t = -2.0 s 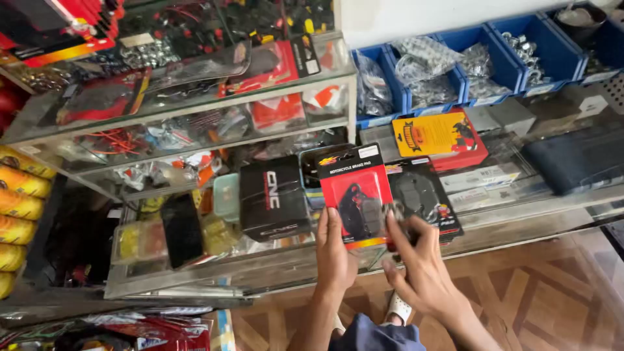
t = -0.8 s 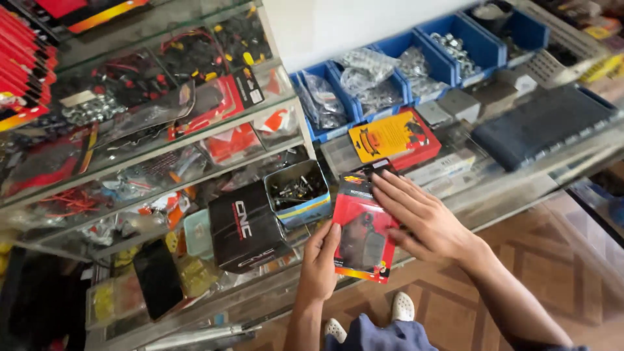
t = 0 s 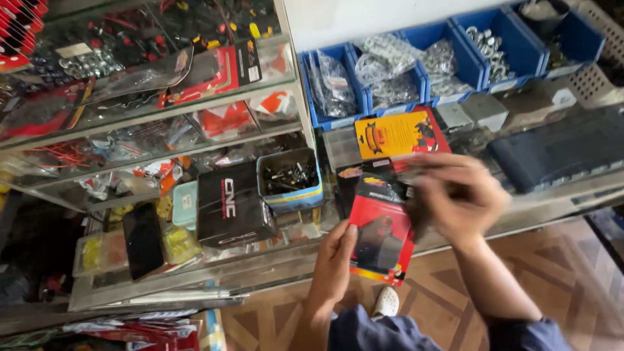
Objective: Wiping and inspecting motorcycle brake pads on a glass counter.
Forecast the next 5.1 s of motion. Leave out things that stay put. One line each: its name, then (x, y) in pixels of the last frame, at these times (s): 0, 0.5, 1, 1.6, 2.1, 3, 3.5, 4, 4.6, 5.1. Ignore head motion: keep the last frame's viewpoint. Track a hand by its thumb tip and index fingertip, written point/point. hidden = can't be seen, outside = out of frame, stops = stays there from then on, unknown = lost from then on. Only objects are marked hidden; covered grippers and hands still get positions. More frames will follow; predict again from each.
red carded brake pad pack: (381, 227) (326, 257) (306, 232) (322, 216) (324, 215) (331, 223) (299, 215) (300, 229) (306, 197) (318, 174)
small dark gray wiping cloth: (417, 200) (322, 239) (325, 259) (312, 243) (300, 230) (312, 238) (319, 242) (307, 225) (291, 202) (302, 172)
left hand: (354, 230)/(359, 245) (304, 246)/(319, 237) (273, 237)/(291, 226) (287, 229)/(303, 220) (272, 232)/(301, 217) (292, 242)/(328, 222) (272, 223)/(279, 208) (313, 276)/(308, 212) (289, 222)/(319, 192) (312, 215)/(321, 195)
right hand: (421, 182)/(438, 179) (315, 264)/(304, 206) (329, 277)/(320, 254) (272, 250)/(279, 224) (287, 283)/(288, 234) (300, 276)/(311, 224) (333, 267)/(322, 246) (307, 311)/(299, 237) (293, 268)/(293, 214) (305, 239)/(304, 187)

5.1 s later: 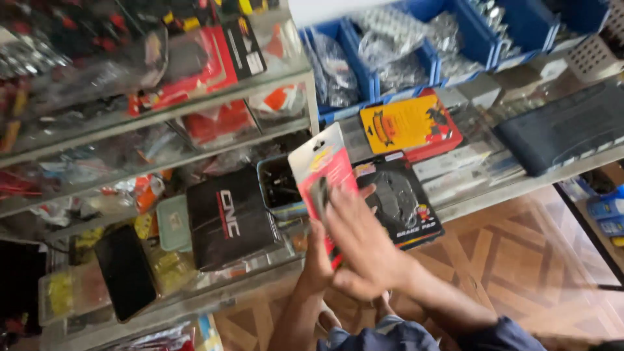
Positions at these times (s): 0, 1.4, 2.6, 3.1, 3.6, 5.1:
red carded brake pad pack: (327, 185) (276, 91) outside outside hidden hidden
black carded brake pad pack: (400, 200) (400, 200) (400, 200) (400, 200) (384, 195) (349, 251)
small dark gray wiping cloth: (321, 195) (360, 193) (316, 33) hidden hidden (331, 220)
left hand: (327, 234)/(332, 209) (366, 153)/(205, 63) outside outside unknown
right hand: (337, 277)/(326, 212) (336, 200)/(327, 153) outside (375, 229)/(409, 188) (364, 235)/(412, 189) (334, 301)/(330, 241)

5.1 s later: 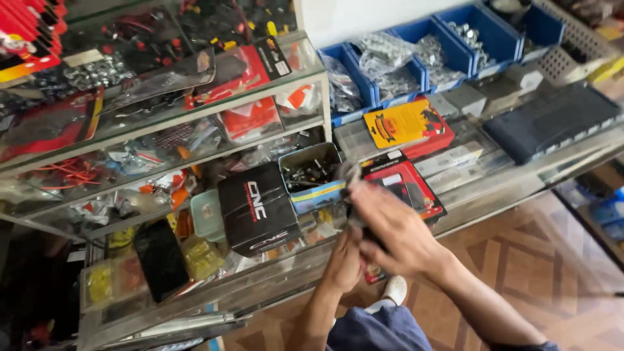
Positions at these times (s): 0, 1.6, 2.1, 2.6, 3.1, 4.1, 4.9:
black carded brake pad pack: (363, 234) (374, 217) (370, 215) (373, 207) (378, 219) (363, 223) (370, 211)
small dark gray wiping cloth: (351, 180) hidden (623, 271) (539, 229) (432, 175) (397, 187) (363, 230)
left hand: (359, 224)/(380, 215) (350, 206)/(367, 204) (343, 206)/(362, 203) (354, 204)/(367, 200) (362, 206)/(372, 206) (352, 195)/(353, 198) (331, 197)/(359, 201)
right hand: (356, 250)/(350, 199) outside outside (394, 231)/(401, 192) (389, 231)/(405, 182) (362, 248)/(365, 201) (366, 290)/(358, 248)

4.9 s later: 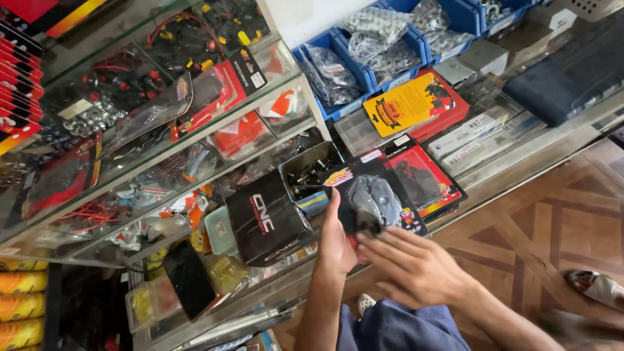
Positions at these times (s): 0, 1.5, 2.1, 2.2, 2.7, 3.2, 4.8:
black carded brake pad pack: (375, 203) (365, 216) (384, 173) (386, 166) (418, 163) (384, 181) outside
small dark gray wiping cloth: (370, 224) (370, 194) (419, 157) (422, 161) (412, 115) (368, 125) hidden
left hand: (334, 192)/(365, 192) (330, 195)/(344, 190) (356, 163)/(340, 154) (366, 156)/(331, 142) (438, 201)/(401, 141) (398, 177)/(382, 132) outside
right hand: (380, 285)/(365, 244) (391, 226)/(376, 216) (426, 172)/(412, 157) (428, 172)/(414, 149) (417, 146)/(394, 91) (393, 175)/(364, 116) outside

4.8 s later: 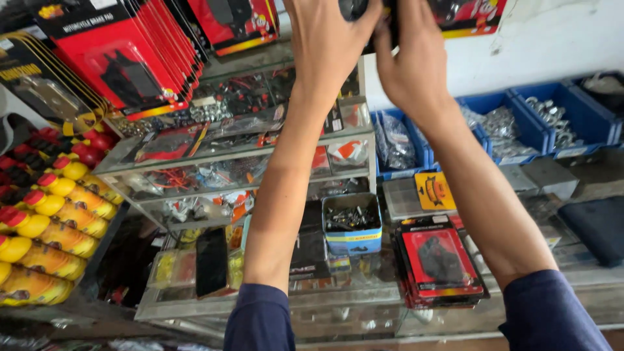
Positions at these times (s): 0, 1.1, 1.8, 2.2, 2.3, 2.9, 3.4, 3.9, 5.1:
black carded brake pad pack: (363, 12) outside hidden hidden hidden hidden hidden hidden hidden
red carded brake pad pack: (437, 257) (437, 257) (437, 257) (437, 257) (436, 257) (426, 258) (384, 235) (387, 245) (394, 263)
small dark gray wiping cloth: hidden hidden hidden (460, 248) (462, 250) (461, 256) (433, 245) (403, 233) (386, 217)
left hand: outside outside (347, 143)/(328, 100) (411, 265)/(407, 253) (415, 264)/(410, 252) (422, 260)/(407, 251) (376, 239)/(370, 223) (377, 253)/(373, 239) (373, 244)/(375, 241)
right hand: (382, 28)/outside (337, 39)/outside (411, 141)/(435, 142) (440, 247)/(463, 248) (441, 249)/(460, 248) (432, 257)/(454, 248) (395, 271)/(392, 233) (411, 247)/(407, 221) (385, 252)/(375, 226)

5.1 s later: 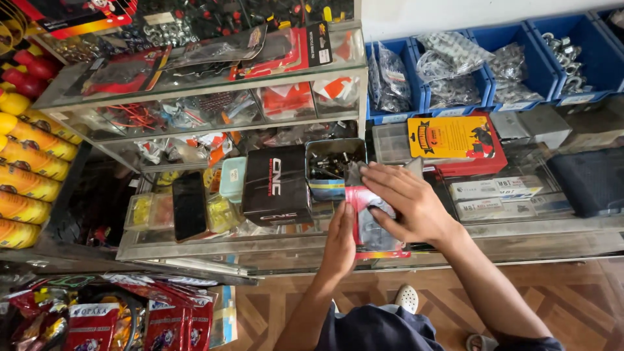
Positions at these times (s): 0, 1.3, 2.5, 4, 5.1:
red carded brake pad pack: (378, 214) (376, 200) (358, 192) (355, 191) (351, 196)
small dark gray wiping cloth: (375, 175) (349, 187) (378, 199) (389, 227) (380, 250)
left hand: (359, 203)/(360, 197) (321, 177)/(356, 174) (330, 189)/(337, 182) (322, 189)/(325, 179) (320, 191)/(327, 181)
right hand: (371, 214)/(363, 185) (368, 229)/(351, 201) (395, 259)/(384, 211) (393, 261)/(378, 243) (369, 246)/(379, 222)

